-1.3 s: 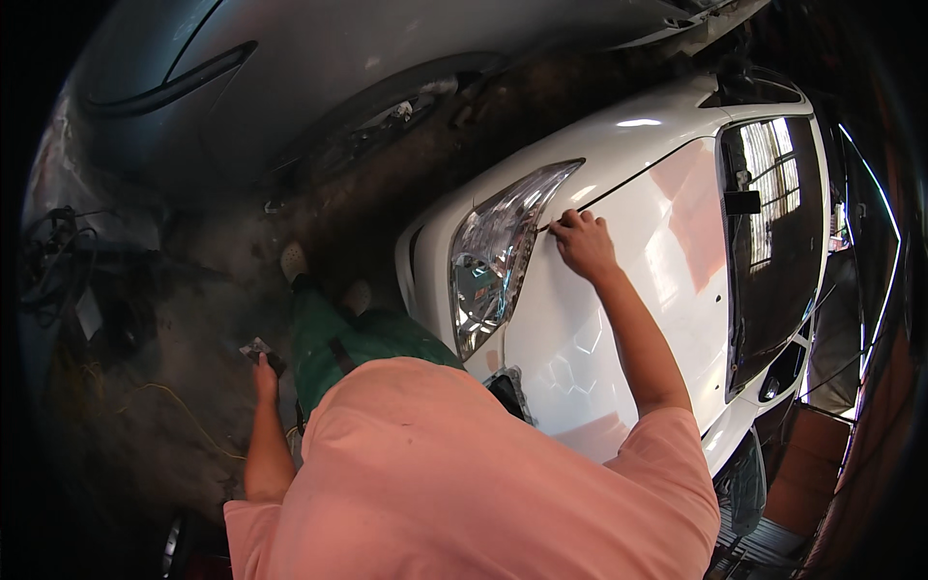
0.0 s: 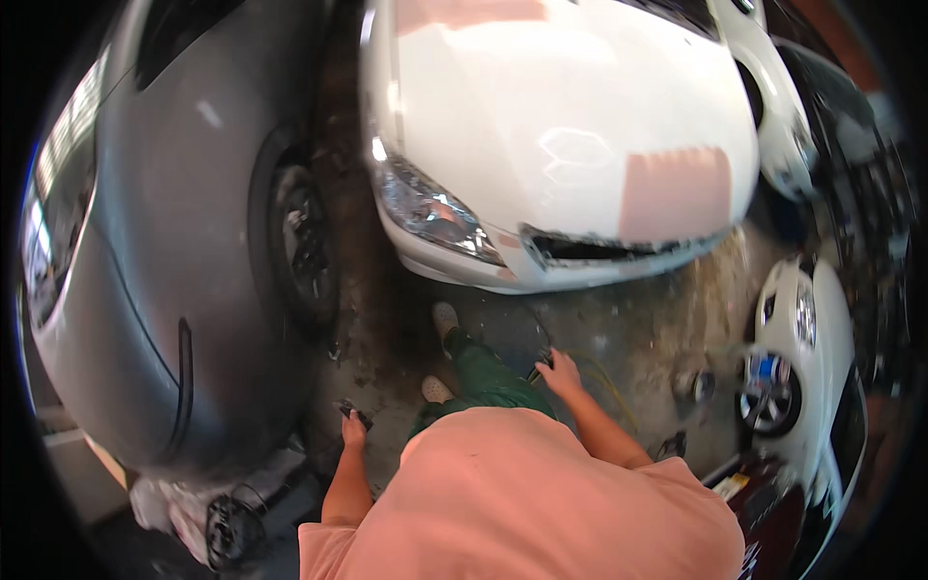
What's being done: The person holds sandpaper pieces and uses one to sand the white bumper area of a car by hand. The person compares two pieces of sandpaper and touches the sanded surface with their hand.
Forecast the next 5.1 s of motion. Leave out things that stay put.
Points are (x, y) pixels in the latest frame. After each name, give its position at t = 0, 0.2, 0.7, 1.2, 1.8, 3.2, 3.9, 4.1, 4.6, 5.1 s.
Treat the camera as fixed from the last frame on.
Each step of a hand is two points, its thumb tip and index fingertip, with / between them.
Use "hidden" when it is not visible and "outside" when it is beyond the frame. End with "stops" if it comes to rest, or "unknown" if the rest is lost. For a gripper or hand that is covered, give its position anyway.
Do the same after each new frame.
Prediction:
small dark sandpaper piece: (545, 360) (557, 394) (577, 454) (680, 429) (726, 391) hidden hidden hidden hidden hidden
flat grey rectangular sheet: (354, 415) (345, 396) (421, 369) hidden hidden (585, 339) hidden hidden hidden hidden
left hand: (352, 408)/(346, 407) (347, 389)/(340, 385) (431, 373)/(425, 373) (488, 392)/(471, 390) (511, 395)/(493, 389) (424, 404)/(421, 398) (395, 105)/(371, 110) (424, 71)/(391, 72) (401, 131)/(374, 139) (446, 173)/(409, 183)
right hand: (536, 365)/(551, 348) (578, 451)/(590, 454) (591, 455)/(584, 458) (713, 432)/(701, 426) (607, 446)/(590, 448) (586, 352)/(585, 340) (622, 348)/(626, 353) (624, 340)/(628, 346) (622, 328)/(627, 333) (626, 327)/(631, 329)

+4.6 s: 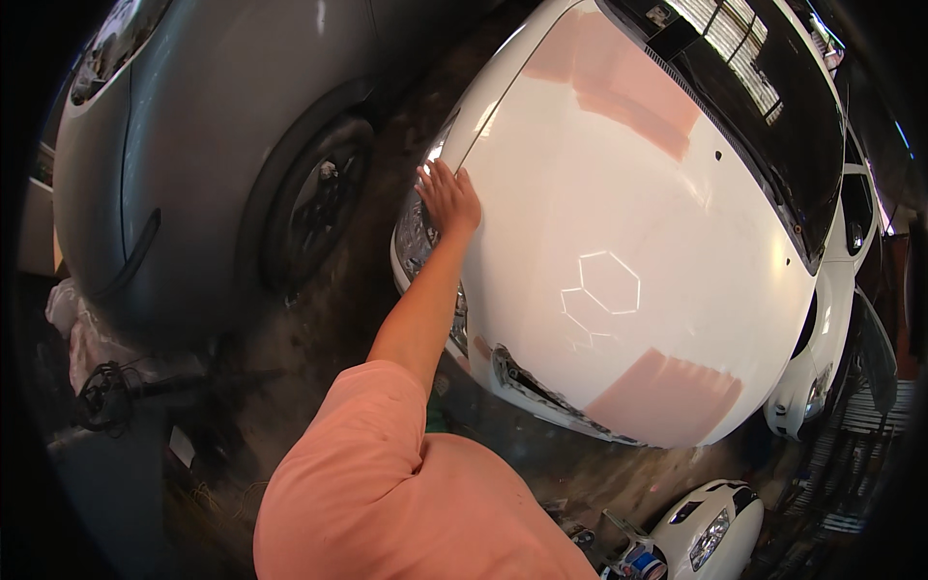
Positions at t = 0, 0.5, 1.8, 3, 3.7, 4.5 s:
left hand: (463, 172)/(434, 161) (476, 244)/(437, 228) (433, 367)/(412, 353) (463, 181)/(432, 154) (502, 293)/(467, 258) (480, 274)/(443, 257)
right hand: (537, 472)/(540, 475) (541, 473)/(546, 474) (537, 504)/(542, 505) (518, 498)/(523, 502) (513, 504)/(516, 510) (499, 511)/(501, 515)

